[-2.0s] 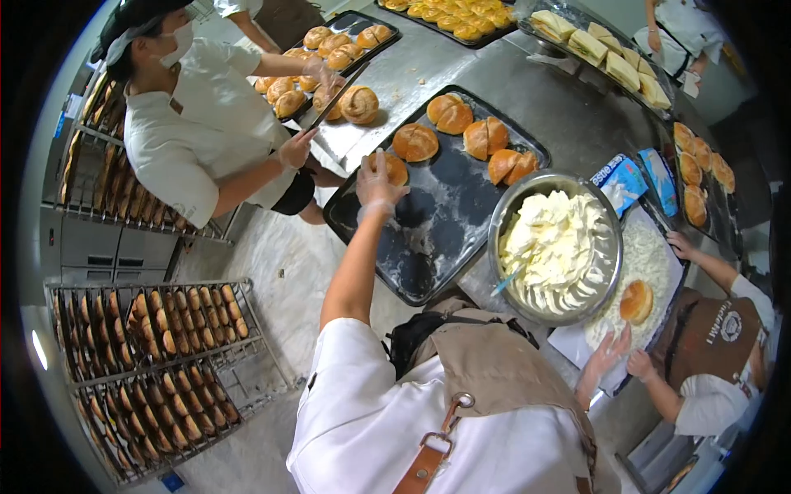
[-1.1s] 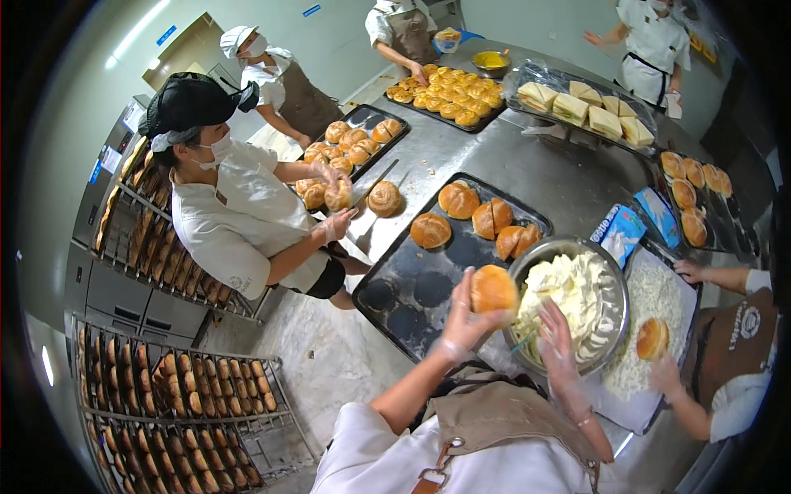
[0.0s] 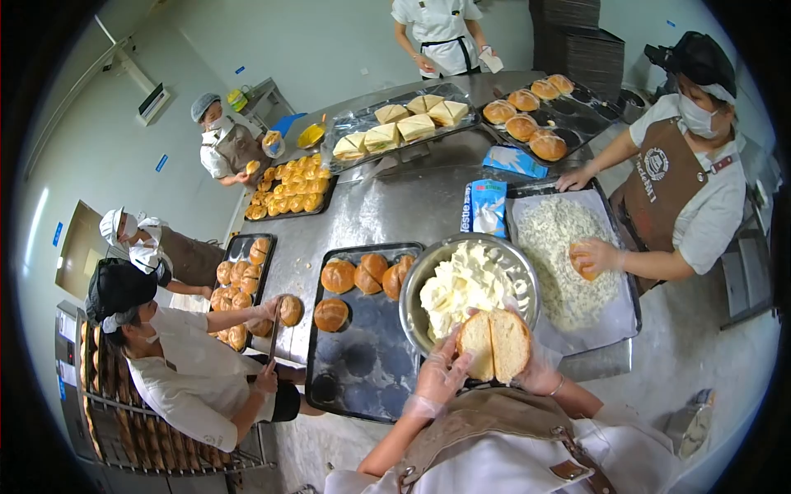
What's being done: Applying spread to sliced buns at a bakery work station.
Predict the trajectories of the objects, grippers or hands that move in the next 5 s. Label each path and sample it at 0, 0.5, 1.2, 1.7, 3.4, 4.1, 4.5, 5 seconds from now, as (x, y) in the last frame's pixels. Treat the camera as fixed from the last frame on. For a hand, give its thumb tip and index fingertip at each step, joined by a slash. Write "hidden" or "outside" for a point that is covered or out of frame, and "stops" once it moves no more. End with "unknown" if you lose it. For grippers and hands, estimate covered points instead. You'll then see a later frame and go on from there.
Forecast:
sliced golden bun: (494, 345) (539, 330) (560, 315) (563, 311) (535, 289) stops
blue-handled spatula: hidden (445, 361) (453, 335) (458, 319) (499, 350) (518, 307) (517, 314) (503, 316)
left hand: (469, 353)/(461, 325) (447, 343)/(435, 338) (444, 353)/(442, 351) (454, 330)/(452, 326) (453, 353)/(474, 340) (468, 341)/(494, 316) (489, 342)/(497, 323) (466, 334)/(485, 315)
right hand: (521, 324)/(486, 309) (567, 327)/(549, 308) (587, 305)/(564, 293) (588, 301)/(568, 288) (559, 324)/(552, 260) (556, 322)/(539, 262) (562, 288)/(545, 254) (553, 282)/(533, 258)

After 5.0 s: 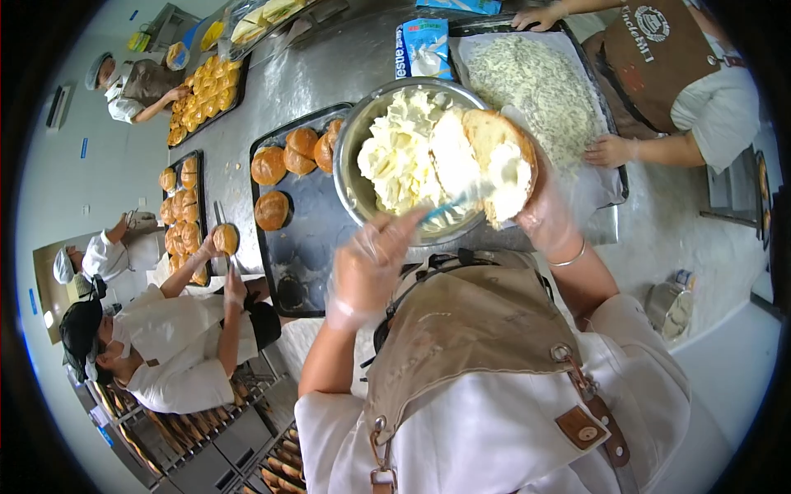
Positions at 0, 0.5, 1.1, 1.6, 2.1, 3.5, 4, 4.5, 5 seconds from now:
sliced golden bun: (486, 161) (496, 171) (554, 103) (536, 106) (536, 106) hidden hidden hidden hidden
sliced golden bun: (328, 146) (328, 146) (328, 146) (328, 146) (316, 143) (383, 321) (464, 289) (530, 261) (546, 199)
blue-handled spatula: (455, 201) (402, 131) (385, 215) (382, 242) (382, 242) hidden hidden hidden (391, 210)
left hand: (403, 239)/(424, 210) (365, 188)/(371, 153) (368, 250)/(369, 228) (328, 205)/(316, 201) (330, 162)/(322, 126) (401, 317)/(340, 276) (452, 296)/(399, 247) (413, 280)/(408, 270) (377, 236)/(381, 230)
right hand: (526, 156)/(487, 114) (511, 197)/(498, 122) (538, 103)/(547, 83) (554, 152)/(572, 130) (565, 200)/(575, 180) (412, 310)/(405, 241) (477, 291)/(484, 242) (570, 243)/(519, 217) (583, 186)/(545, 168)

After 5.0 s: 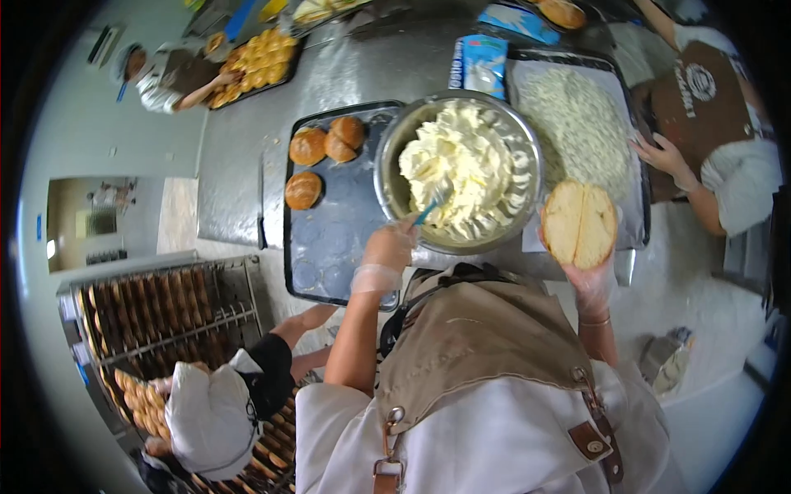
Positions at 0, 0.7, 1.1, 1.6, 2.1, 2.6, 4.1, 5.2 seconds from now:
sliced golden bun: (578, 225) (601, 215) (588, 193) (566, 170) (552, 201) (538, 175) (547, 188) (574, 150)
blue-handled spatula: (430, 207) (482, 206) (490, 190) (514, 220) (462, 175) (525, 193) (438, 144) (425, 259)
left hand: (414, 229)/(417, 225) (469, 227)/(469, 223) (476, 212)/(479, 199) (458, 236)/(489, 224) (431, 199)/(445, 178) (466, 240)/(485, 214) (408, 178)/(412, 160) (317, 201)/(288, 182)
right hand: (613, 220)/(582, 197) (636, 214)/(612, 190) (621, 188)/(600, 164) (605, 159)/(577, 134) (571, 237)/(575, 167) (566, 173)/(553, 140) (561, 199)/(557, 153) (595, 207)/(610, 185)

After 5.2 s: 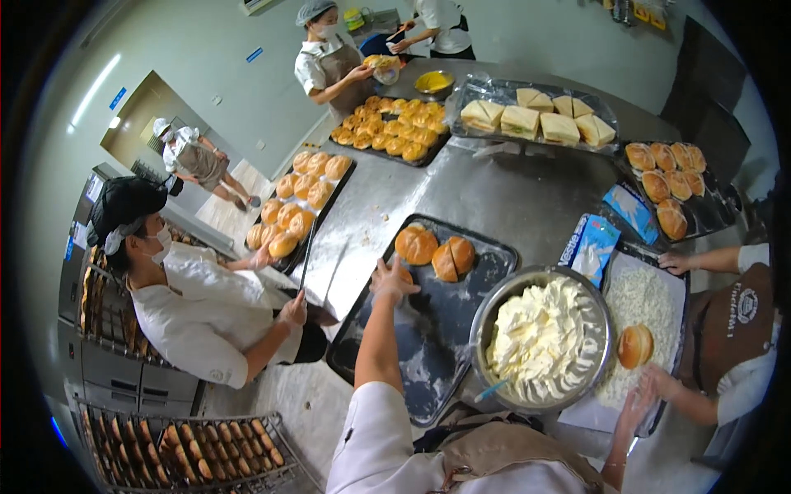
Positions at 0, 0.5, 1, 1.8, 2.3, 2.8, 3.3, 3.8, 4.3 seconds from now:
sliced golden bun: (398, 277) (409, 290) (529, 395) (580, 415) (594, 427) (606, 413) (624, 393) (627, 393) (632, 376)
blue-handled spatula: (493, 389) (493, 389) hidden hidden hidden (531, 365) (542, 366) (552, 366) (608, 371)
left hand: (416, 289)/(397, 256) (425, 292)/(404, 270) (528, 398)/(519, 342) (563, 394)/(569, 361) (499, 388)/(495, 383) (510, 376)/(509, 369) (532, 374)/(532, 370) (538, 369)/(541, 364) (562, 384)/(587, 375)
right hand: (634, 391)/(652, 378) (592, 367)/(600, 347) (556, 376)/(560, 344) (564, 428)/(597, 382) (616, 425)/(609, 391) (620, 418)/(614, 396) (648, 393)/(634, 372) (638, 401)/(637, 378) (653, 373)/(642, 351)

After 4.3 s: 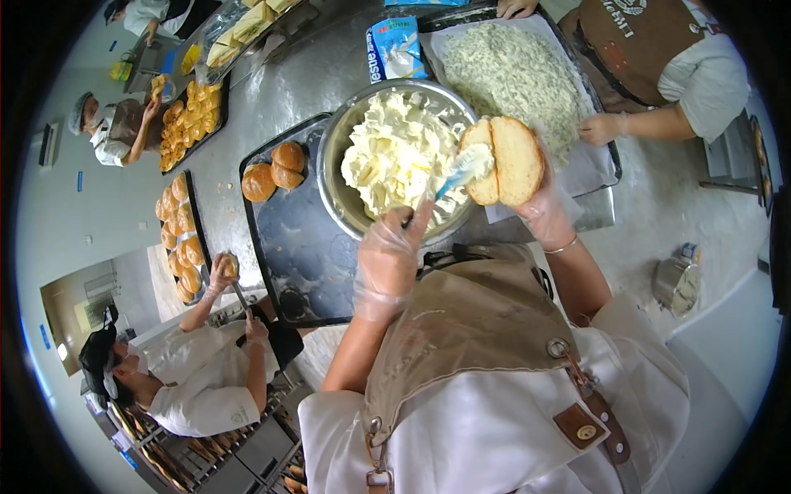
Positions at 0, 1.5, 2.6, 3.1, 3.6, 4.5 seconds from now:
sliced golden bun: (502, 161) (511, 151) (539, 107) (530, 103) (518, 106) (518, 106)
sliced golden bun: (288, 164) (288, 164) (288, 164) (288, 164) (290, 172) (299, 200)
blue-handled spatula: (455, 179) (455, 286) (344, 206) (270, 242) (266, 175) (277, 205)
left hand: (405, 233)/(426, 204) (421, 319)/(440, 302) (330, 254)/(326, 234) (288, 268)/(284, 260) (283, 184)/(260, 193) (288, 211)/(279, 222)
right hand: (537, 137)/(497, 123) (539, 141)/(510, 127) (546, 88)/(533, 77) (528, 99)/(539, 75) (552, 176)/(559, 157) (327, 185)/(323, 169)

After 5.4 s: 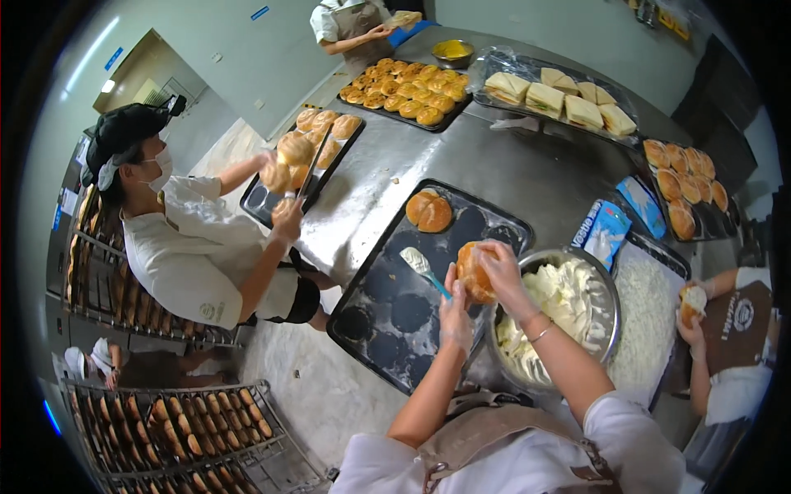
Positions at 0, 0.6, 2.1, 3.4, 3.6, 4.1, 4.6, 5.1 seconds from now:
sliced golden bun: (480, 270) (571, 329) (639, 398) (590, 343) (597, 351) (606, 356) (608, 343) (624, 320)
blue-handled spatula: (430, 275) (502, 314) (561, 356) (543, 371) (561, 353) (569, 367) (601, 344) (596, 374)
left hand: (458, 281)/(453, 268) (535, 335)/(534, 304) (542, 368)/(552, 370) (500, 400)/(524, 380) (517, 383)/(544, 363) (526, 384)/(557, 367) (558, 370)/(588, 351) (550, 395)/(584, 371)
right hand: (479, 257)/(483, 244) (599, 323)/(586, 305) (647, 401)/(633, 380) (612, 352)/(602, 328) (588, 374)/(622, 332) (609, 379)/(627, 330) (636, 343)/(621, 316) (646, 328)/(638, 304)

